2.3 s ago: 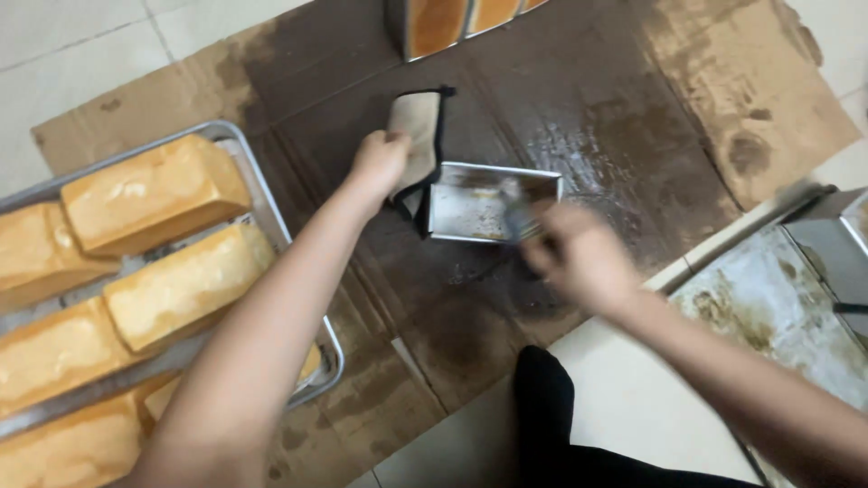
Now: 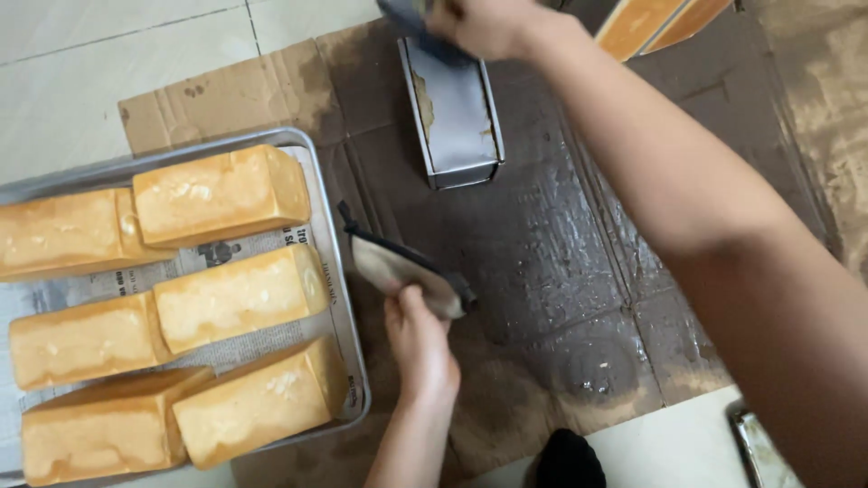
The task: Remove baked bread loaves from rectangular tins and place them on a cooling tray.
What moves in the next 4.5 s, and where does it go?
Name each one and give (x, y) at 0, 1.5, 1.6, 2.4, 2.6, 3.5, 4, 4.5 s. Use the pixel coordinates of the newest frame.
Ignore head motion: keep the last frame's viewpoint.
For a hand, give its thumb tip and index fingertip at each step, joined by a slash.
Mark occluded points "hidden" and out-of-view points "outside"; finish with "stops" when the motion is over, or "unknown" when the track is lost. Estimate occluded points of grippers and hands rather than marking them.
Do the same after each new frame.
beige pot holder with black trim: (407, 274) (452, 242) (419, 233) outside outside outside outside (31, 264)
dark blue pot holder with yellow print: (423, 27) (577, 283) (566, 270) outside outside outside outside outside
rectangular metal loaf tin: (452, 108) (515, 260) (499, 253) outside outside outside outside outside
golden bread loaf: hidden (511, 291) (501, 282) hidden hidden (9, 298) (29, 284) (29, 284)
left hand: (409, 288)/(402, 275) (460, 247)/(443, 248) (420, 238)/(414, 238) outside outside outside outside unknown
right hand: (428, 32)/(439, 35) (558, 258)/(575, 263) (540, 255)/(569, 257) outside outside outside outside outside

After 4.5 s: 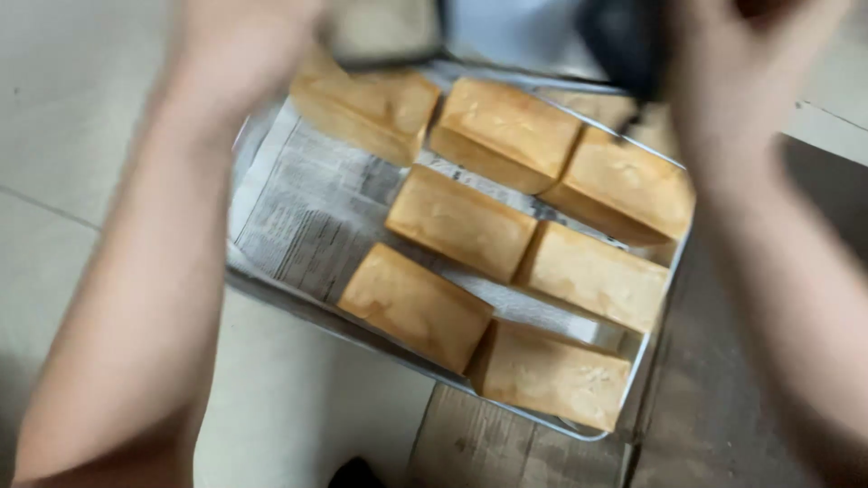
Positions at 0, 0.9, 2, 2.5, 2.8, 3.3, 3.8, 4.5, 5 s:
beige pot holder with black trim: (475, 134) (824, 276) outside (761, 358) (727, 357) (713, 312) (776, 335) (768, 355) (767, 339)
dark blue pot holder with yellow print: (627, 47) (849, 450) outside outside outside (861, 331) outside outside outside
rectangular metal loaf tin: (515, 34) (829, 417) hidden hidden hidden hidden hidden hidden hidden
rectangular metal loaf tin: outside outside outside outside outside (802, 321) (839, 351) (854, 391) outside
pale golden bread loaf: outside outside outside outside outside outside (834, 393) (848, 437) outside
right hand: outside (850, 476)/(850, 468) outside outside unknown

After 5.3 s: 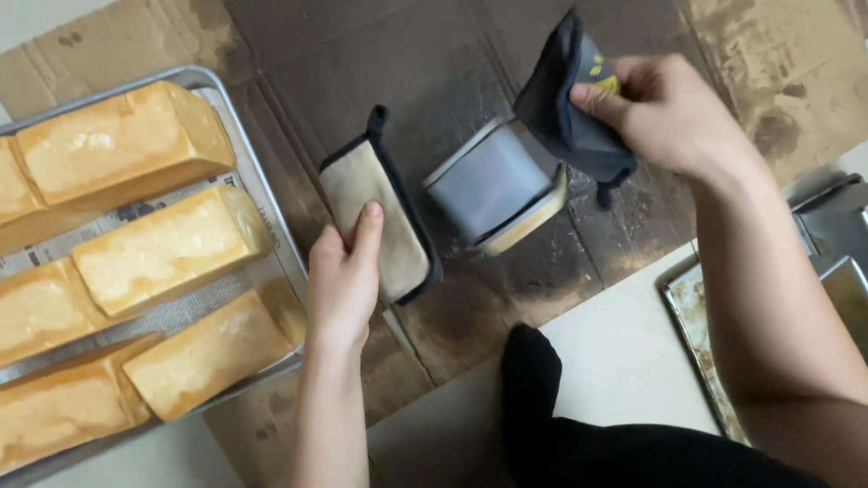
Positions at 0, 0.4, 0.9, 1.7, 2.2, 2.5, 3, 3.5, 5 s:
beige pot holder with black trim: (380, 220) (398, 249) outside outside outside outside outside (363, 124) (458, 186)
dark blue pot holder with yellow print: (576, 108) (489, 168) (203, 143) outside outside outside (369, 224) (559, 210) (679, 5)
rectangular metal loaf tin: (491, 183) (459, 220) (116, 223) outside outside outside (226, 296) (450, 212) hidden
pale golden bread loaf: (529, 221) (485, 248) (150, 311) outside outside outside stops
left hand: (371, 210)/(375, 242) (388, 235)/(374, 243) outside/(10, 227) outside outside outside outside (344, 107)/(347, 127) (442, 178)/(444, 206)
right hand: (578, 96)/(587, 102) (480, 164)/(494, 162) (155, 140)/(231, 129) outside outside outside (343, 185)/(358, 203) (561, 208)/(557, 211) (689, 19)/(712, 8)

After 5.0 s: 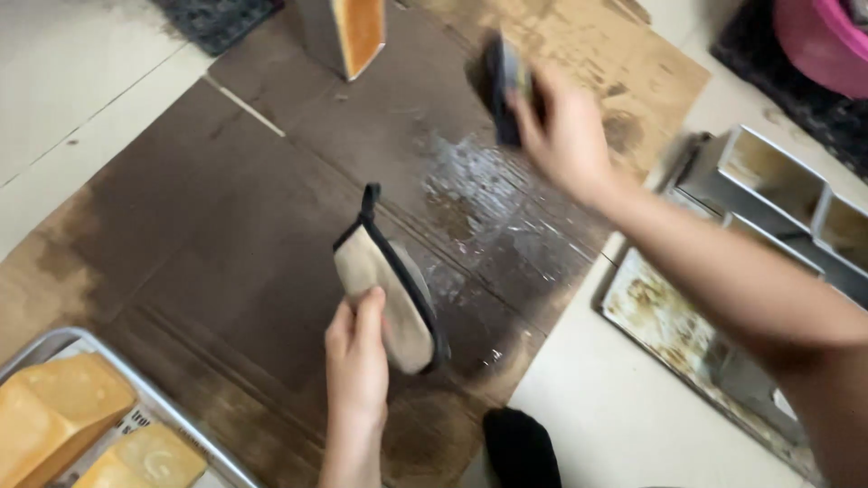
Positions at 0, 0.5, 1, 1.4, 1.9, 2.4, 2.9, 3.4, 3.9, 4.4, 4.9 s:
beige pot holder with black trim: (389, 296) (388, 329) (377, 344) (324, 340) (295, 327) (289, 318) (212, 337) outside outside outside outside
dark blue pot holder with yellow print: (503, 88) (403, 74) (323, 62) (389, 226) (393, 230) (410, 232) (364, 252) outside outside outside (386, 308)
rectangular metal loaf tin: (346, 34) (346, 34) (346, 132) (355, 273) (352, 263) (357, 259) (293, 279) outside outside outside (261, 452)
golden bread loaf: (361, 33) (361, 33) hidden hidden hidden (384, 303) (337, 322) outside outside outside outside
left hand: (372, 296)/(384, 318) (358, 325)/(374, 318) (351, 350)/(359, 332) (308, 336)/(287, 334) (286, 340)/(272, 334) (285, 319)/(272, 320) (199, 336)/(197, 344) outside outside unknown

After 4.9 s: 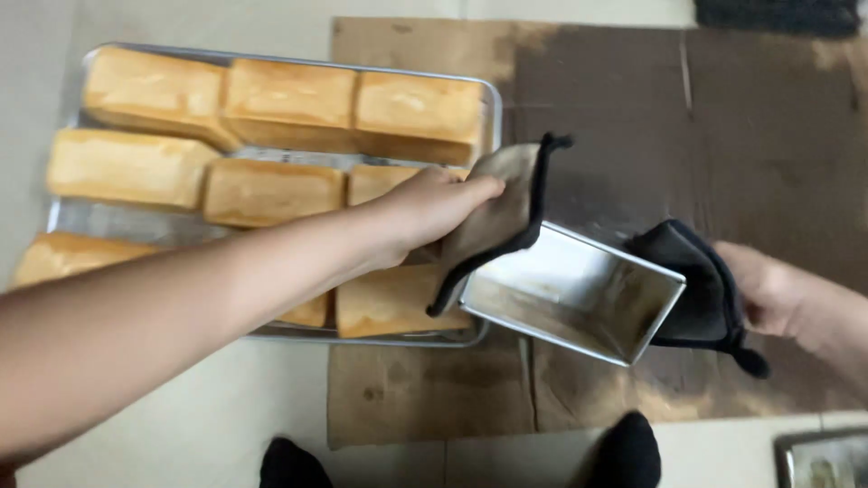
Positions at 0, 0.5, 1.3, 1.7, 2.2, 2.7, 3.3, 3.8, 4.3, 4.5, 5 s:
beige pot holder with black trim: (495, 217) (568, 218) (410, 431) (410, 431) (410, 431) (489, 427) (582, 344) (605, 222) (687, 288) (684, 292) (715, 283)
dark blue pot holder with yellow print: (692, 291) (756, 294) (476, 410) (476, 410) (476, 410) (557, 407) (696, 380) (694, 308) outside outside (816, 368)
rectangular metal loaf tin: (572, 291) (641, 279) (641, 279) (641, 279) (641, 279) (641, 279) (641, 279) (666, 268) outside outside outside
golden bread loaf: (84, 260) (84, 260) (84, 260) (130, 246) (175, 238) stops
left hand: (497, 179)/(487, 211) (574, 212)/(554, 215) (17, 225)/(28, 226) (42, 213)/(68, 230) (81, 258)/(57, 252) (466, 449)/(490, 421) (579, 338)/(553, 322) (622, 229)/(605, 215) (661, 273)/(672, 233) (692, 320)/(696, 272) (702, 278)/(695, 260)
right hand: (684, 261)/(662, 275) (769, 245)/(773, 265) (215, 316)/(210, 253) (144, 287)/(146, 192) (231, 262)/(198, 170) (593, 416)/(581, 383) (709, 400)/(725, 369) (706, 312)/(704, 312) outside outside (826, 362)/(833, 356)

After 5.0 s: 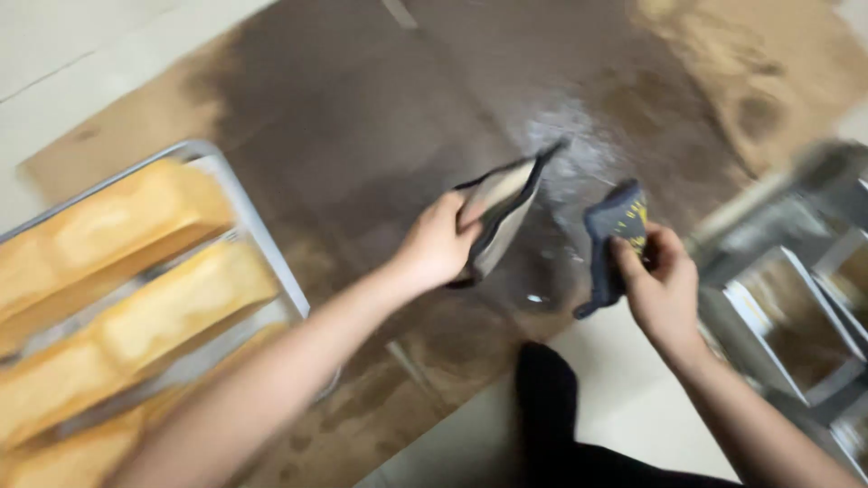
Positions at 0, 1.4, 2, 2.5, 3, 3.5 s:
beige pot holder with black trim: (499, 214) (296, 316) hidden hidden hidden hidden
newspaper-lined metal cooling tray: (122, 332) outside (63, 440) outside outside outside
left hand: (476, 225)/(464, 209) outside outside outside outside outside
right hand: (611, 240)/(620, 225) (187, 216)/(246, 244) unknown

